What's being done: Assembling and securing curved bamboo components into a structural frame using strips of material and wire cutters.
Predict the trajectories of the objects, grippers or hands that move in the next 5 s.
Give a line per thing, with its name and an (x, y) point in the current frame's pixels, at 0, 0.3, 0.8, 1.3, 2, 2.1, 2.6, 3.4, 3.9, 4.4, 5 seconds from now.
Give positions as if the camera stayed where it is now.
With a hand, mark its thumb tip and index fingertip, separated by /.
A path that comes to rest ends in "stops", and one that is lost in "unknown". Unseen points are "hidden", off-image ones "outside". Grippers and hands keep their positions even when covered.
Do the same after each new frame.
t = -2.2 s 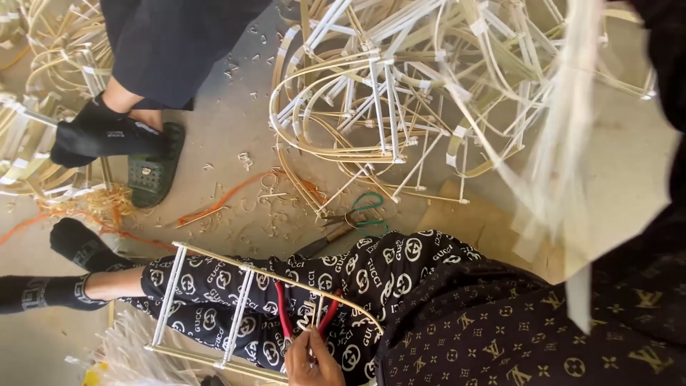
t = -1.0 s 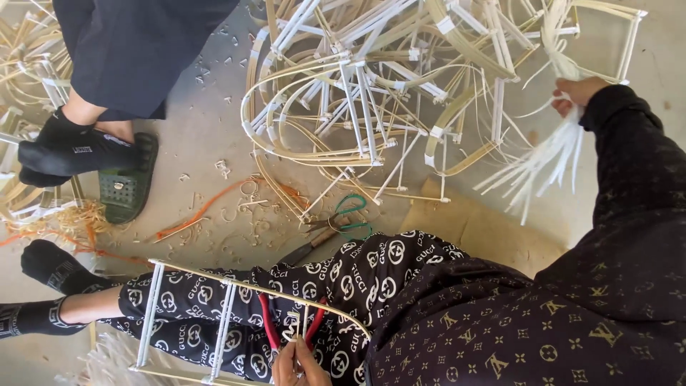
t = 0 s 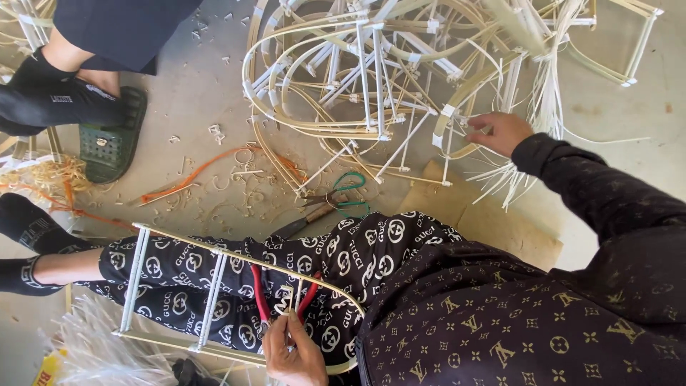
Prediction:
U-shaped bamboo frame with white rungs: (214, 299) (210, 297) (241, 328) (220, 285) (223, 290) (225, 289) (224, 289) (214, 295) (216, 294) (212, 305) (219, 294)
single white binding strip: hidden hidden outside (313, 282) (304, 275) (304, 276) (301, 282) (291, 300) (295, 295) stops
left hand: (290, 313)/(288, 314) (287, 313)/(284, 312) (300, 319)/(298, 318) (295, 307)/(290, 303) (294, 308)/(291, 299) (295, 308)/(292, 298) (295, 309)/(294, 299) (294, 314)/(288, 303) (294, 315)/(290, 309) (292, 320)/(285, 310) (298, 312)/(294, 305)
right hand: (476, 136)/(476, 122) (451, 156)/(456, 152) (189, 358)/(172, 359) (325, 271)/(320, 266) (313, 262)/(302, 261) (313, 263)/(303, 263) (308, 272)/(299, 271) (293, 296)/(270, 298) (288, 301)/(288, 293) (288, 290)/(281, 283) (299, 301)/(295, 302)

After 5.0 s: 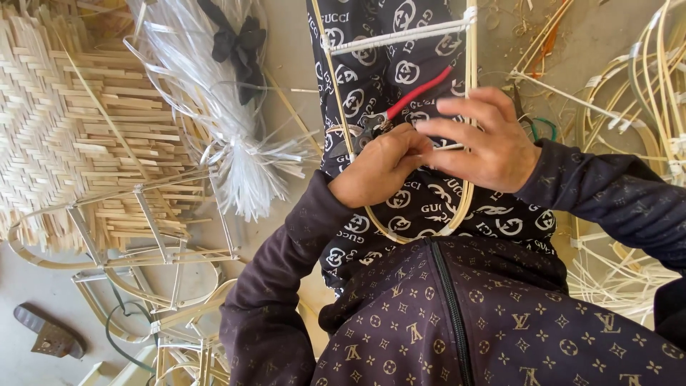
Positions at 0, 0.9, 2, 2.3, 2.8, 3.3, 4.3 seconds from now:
single white binding strip: (445, 148) (461, 157) (443, 155) (449, 153) (449, 158) (433, 152) (449, 160)
right hand: (438, 157)/(438, 155) (435, 126)/(440, 123) (436, 160)/(441, 152) (436, 127)/(442, 123) (435, 124)/(440, 125) (451, 152)/(449, 143) (441, 126)/(447, 126)

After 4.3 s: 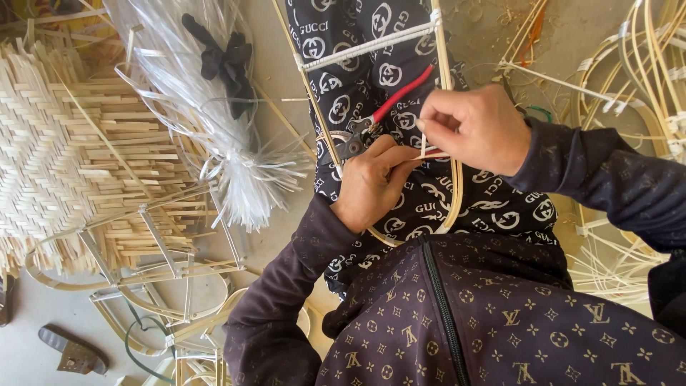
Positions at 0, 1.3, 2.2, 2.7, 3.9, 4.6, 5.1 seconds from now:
single white binding strip: (434, 157) (419, 148) (451, 141) (436, 148) (425, 139) (449, 53) (436, 165)
left hand: (415, 160)/(416, 149) (416, 155)/(426, 148) (422, 150)/(423, 144) (417, 148)/(418, 137) (423, 161)/(422, 152) (417, 145)/(424, 139) (414, 148)/(422, 137)
right hand: (424, 123)/(430, 123) (435, 154)/(431, 148) (442, 127)/(451, 121) (455, 153)/(445, 149) (420, 121)/(425, 115) (455, 154)/(458, 139) (447, 173)/(443, 169)

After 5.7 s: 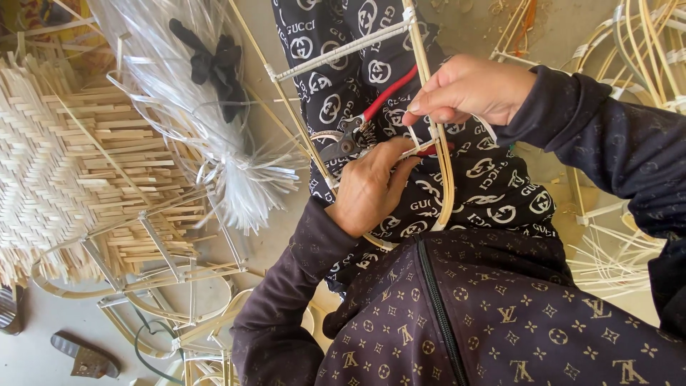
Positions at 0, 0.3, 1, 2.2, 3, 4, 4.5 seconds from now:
U-shaped bamboo frame with white rungs: (343, 60) (339, 62) (340, 56) (337, 61) (330, 66) (331, 66) (321, 72)
single white binding strip: (416, 131) (427, 104) (428, 168) (478, 73) (427, 97) (427, 176) (471, 97)
left hand: (413, 162)/(412, 144) (403, 155)/(410, 140) (401, 142)/(408, 128) (402, 144)/(411, 131) (415, 159)/(413, 145) (405, 153)/(410, 137) (412, 162)/(412, 145)
right hand: (416, 106)/(409, 121) (436, 106)/(432, 114) (442, 183)/(449, 179) (434, 142)/(434, 130) (424, 91)/(411, 107) (438, 180)/(429, 183) (436, 76)/(419, 88)

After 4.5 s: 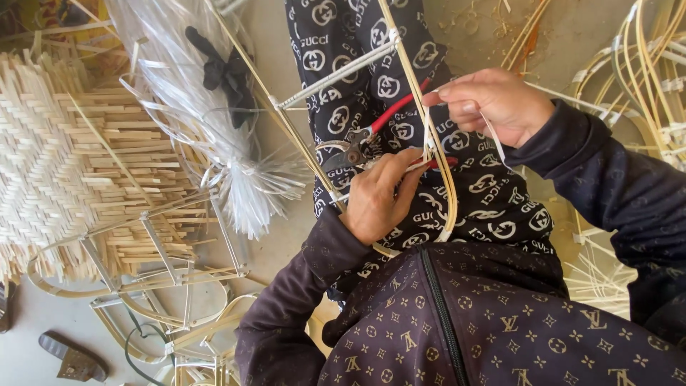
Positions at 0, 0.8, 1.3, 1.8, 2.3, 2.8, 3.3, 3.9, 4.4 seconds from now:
U-shaped bamboo frame with white rungs: (339, 81) (349, 82) (355, 79) (347, 74) (347, 42) (374, 31) (358, 34) (406, 15) (550, 101)
single white binding strip: (477, 116) (435, 153) (491, 173) (467, 192) (474, 168) (458, 163) (447, 153) (469, 154) (443, 168)
left hand: (420, 172)/(421, 156) (419, 161)/(424, 151) (428, 172)/(432, 162) (437, 171)/(435, 163) (435, 166)/(421, 169) (409, 150)/(411, 143) (306, 117)/(305, 110) (421, 152)/(408, 112) (381, 125)/(385, 106)
right hand: (445, 94)/(428, 104) (450, 165)/(445, 149) (449, 149)/(433, 156) (443, 162)/(434, 146) (440, 159)/(435, 142) (421, 128)/(410, 115) (413, 120)/(413, 115) (419, 124)/(419, 116) (422, 138)/(412, 129)

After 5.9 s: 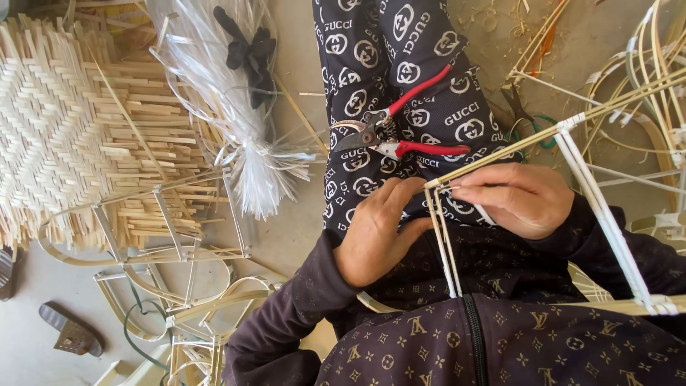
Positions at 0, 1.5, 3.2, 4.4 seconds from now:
U-shaped bamboo frame with white rungs: (579, 220) (600, 214) (530, 175) (523, 212)
single white binding strip: (477, 208) (437, 183) (471, 183) (419, 195)
left hand: (428, 220)/(422, 182) (442, 200)/(427, 187) (410, 163)/(402, 161) (413, 204)/(408, 186)

